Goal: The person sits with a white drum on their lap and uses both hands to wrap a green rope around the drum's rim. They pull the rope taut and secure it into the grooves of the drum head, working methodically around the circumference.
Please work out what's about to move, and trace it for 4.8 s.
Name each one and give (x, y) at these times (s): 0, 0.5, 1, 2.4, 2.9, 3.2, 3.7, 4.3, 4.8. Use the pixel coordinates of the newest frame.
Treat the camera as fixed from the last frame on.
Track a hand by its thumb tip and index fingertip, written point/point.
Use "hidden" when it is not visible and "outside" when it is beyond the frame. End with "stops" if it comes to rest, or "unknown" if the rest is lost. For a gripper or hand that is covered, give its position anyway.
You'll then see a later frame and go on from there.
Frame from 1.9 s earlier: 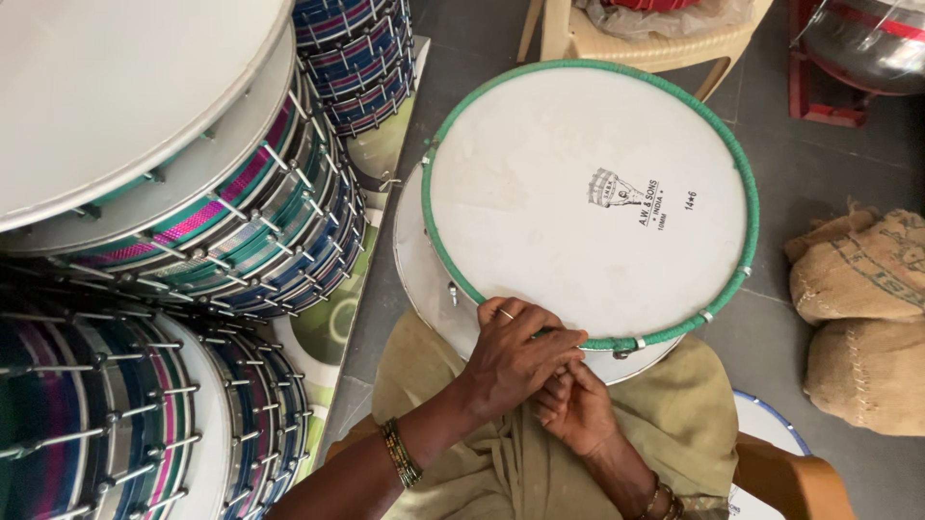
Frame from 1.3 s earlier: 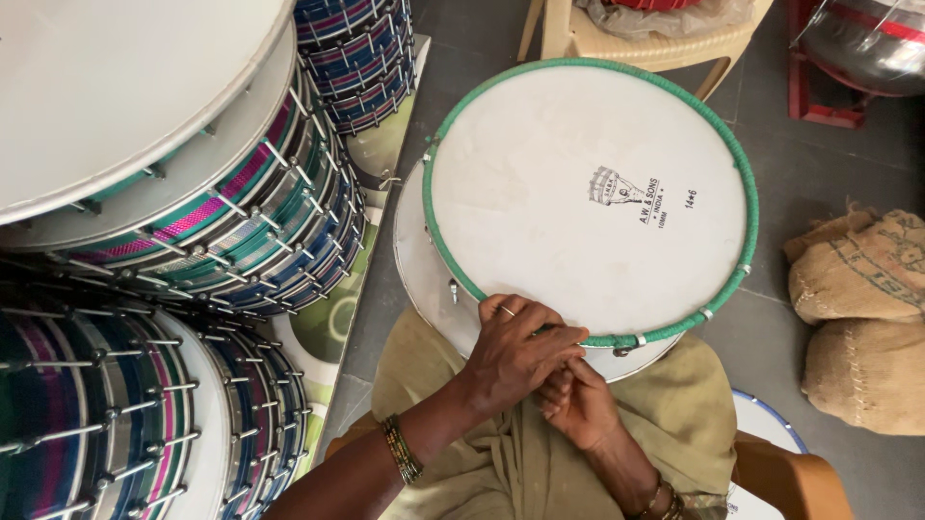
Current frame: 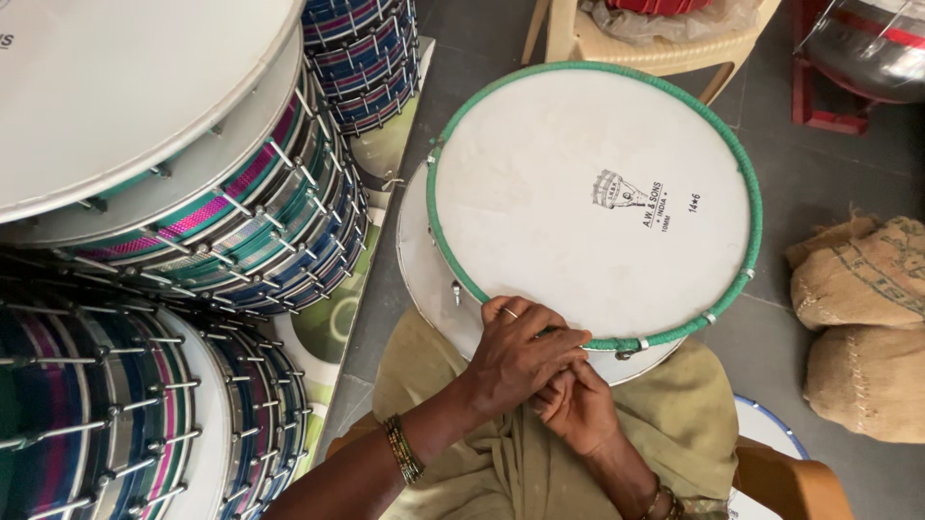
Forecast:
left hand: (580, 358)/(585, 334) (579, 357)/(587, 334) (575, 355)/(587, 333) (577, 362)/(585, 339) (574, 360)/(584, 338) (575, 360)/(582, 338) (575, 362)/(584, 339) (548, 344)/(555, 317) (548, 344)/(563, 320)
right hand: (578, 357)/(562, 367) (577, 359)/(569, 361) (574, 352)/(566, 364) (570, 359)/(561, 360) (574, 354)/(563, 369) (573, 356)/(568, 369) (574, 354)/(564, 369) (661, 334)/(646, 352) (584, 363)/(588, 352)

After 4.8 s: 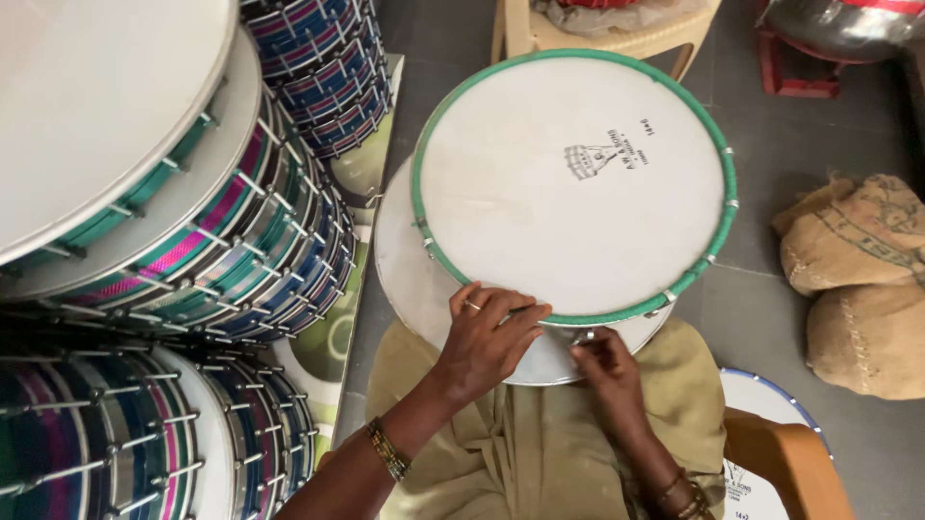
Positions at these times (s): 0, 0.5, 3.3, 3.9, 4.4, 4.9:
white drum with green rim: (574, 186) (562, 188) hidden hidden (567, 161) (524, 176)
left hand: (535, 333)/(546, 308) (553, 340)/(566, 308) unknown

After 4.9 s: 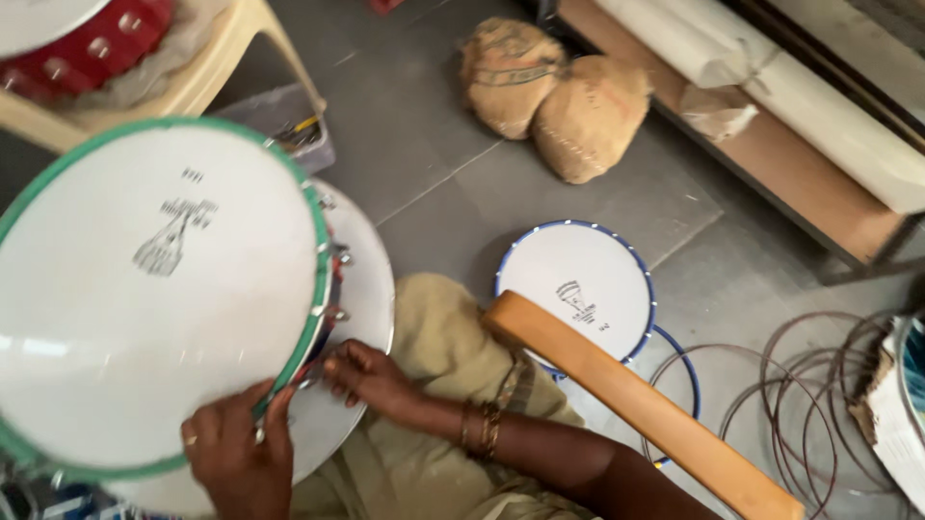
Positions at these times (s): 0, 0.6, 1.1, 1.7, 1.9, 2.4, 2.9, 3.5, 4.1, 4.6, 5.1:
white drum with green rim: (152, 296) (161, 275) (163, 277) (180, 278) (184, 279) (184, 284) (182, 288) (184, 284) (185, 284) (194, 277) (160, 295)
left hand: (287, 388)/(267, 385) (294, 389)/(274, 374) (282, 384)/(266, 370) (279, 396)/(261, 377) (279, 401)/(261, 385) (286, 407)/(261, 396) (289, 401)/(268, 394) (287, 402)/(265, 386) (285, 405)/(257, 394) (289, 406)/(285, 380) (289, 392)/(271, 383)
right hand: (328, 364)/(329, 371) (337, 360)/(327, 371) (342, 359)/(336, 375) (354, 363)/(342, 382) (358, 364)/(351, 374) (352, 360)/(346, 373) (346, 368)/(341, 383) (346, 374)/(339, 383) (348, 368)/(342, 377) (357, 366)/(345, 370) (335, 368)/(328, 377)

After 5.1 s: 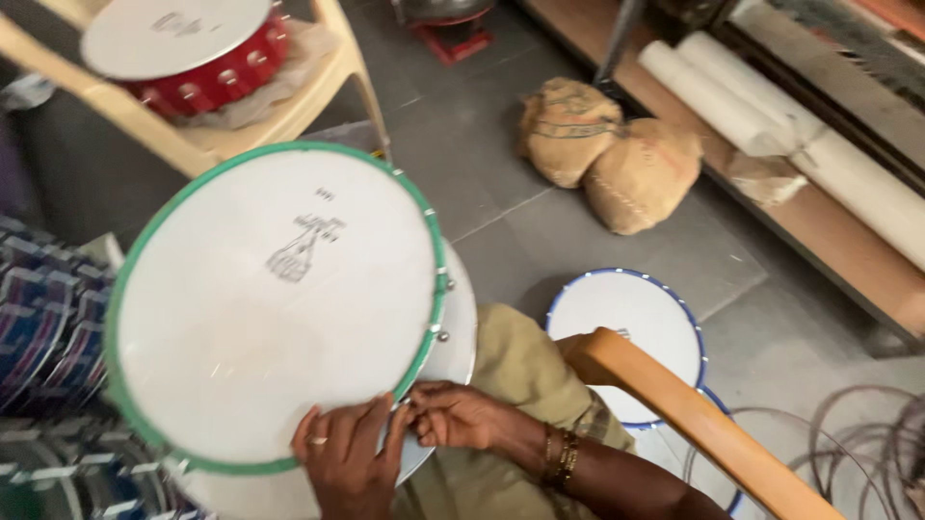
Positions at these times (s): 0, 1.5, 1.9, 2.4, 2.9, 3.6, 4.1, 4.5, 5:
white drum with green rim: (277, 306) (283, 306) (302, 294) (300, 295) (309, 292) (309, 295) (313, 296) (301, 306) (251, 347)
left hand: (400, 408)/(386, 398) (403, 409)/(384, 396) (402, 413)/(380, 399) (394, 418)/(376, 408) (397, 423)/(387, 417) (398, 428)/(385, 421) (400, 432)/(385, 429) (352, 467)/(331, 465) (332, 479)/(318, 474)
right hand: (417, 392)/(410, 401) (420, 402)/(412, 402) (429, 404)/(433, 400) (438, 395)/(428, 395) (442, 382)/(432, 391) (448, 374)/(452, 397) (450, 377)/(443, 388) (455, 353)/(450, 372) (422, 425)/(429, 415)

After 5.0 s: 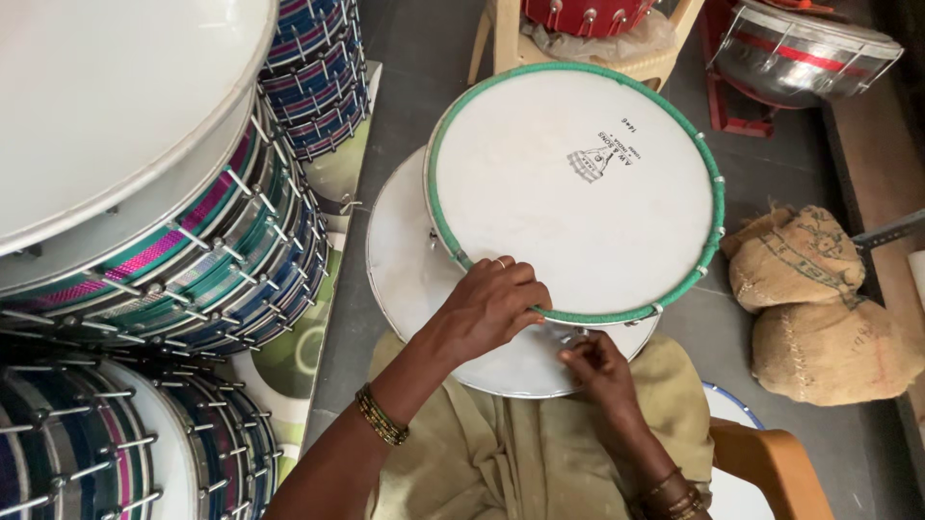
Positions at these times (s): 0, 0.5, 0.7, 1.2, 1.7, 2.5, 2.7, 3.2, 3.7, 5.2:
left hand: (540, 324)/(539, 312) (539, 324)/(536, 310) (542, 322)/(546, 308) (579, 332)/(603, 323) (577, 335)/(598, 324) (578, 329)/(598, 321) (579, 328)/(600, 318) (572, 325)/(597, 319) (572, 328)/(596, 319) (589, 325)/(596, 307)
right hand: (567, 354)/(574, 352) (564, 339)/(570, 337) (568, 335)/(578, 334) (564, 337)/(570, 330) (572, 334)/(569, 330) (570, 326)/(555, 339) (566, 334)/(559, 339) (570, 331)/(559, 337) (573, 329)/(546, 343) (569, 331)/(560, 332)

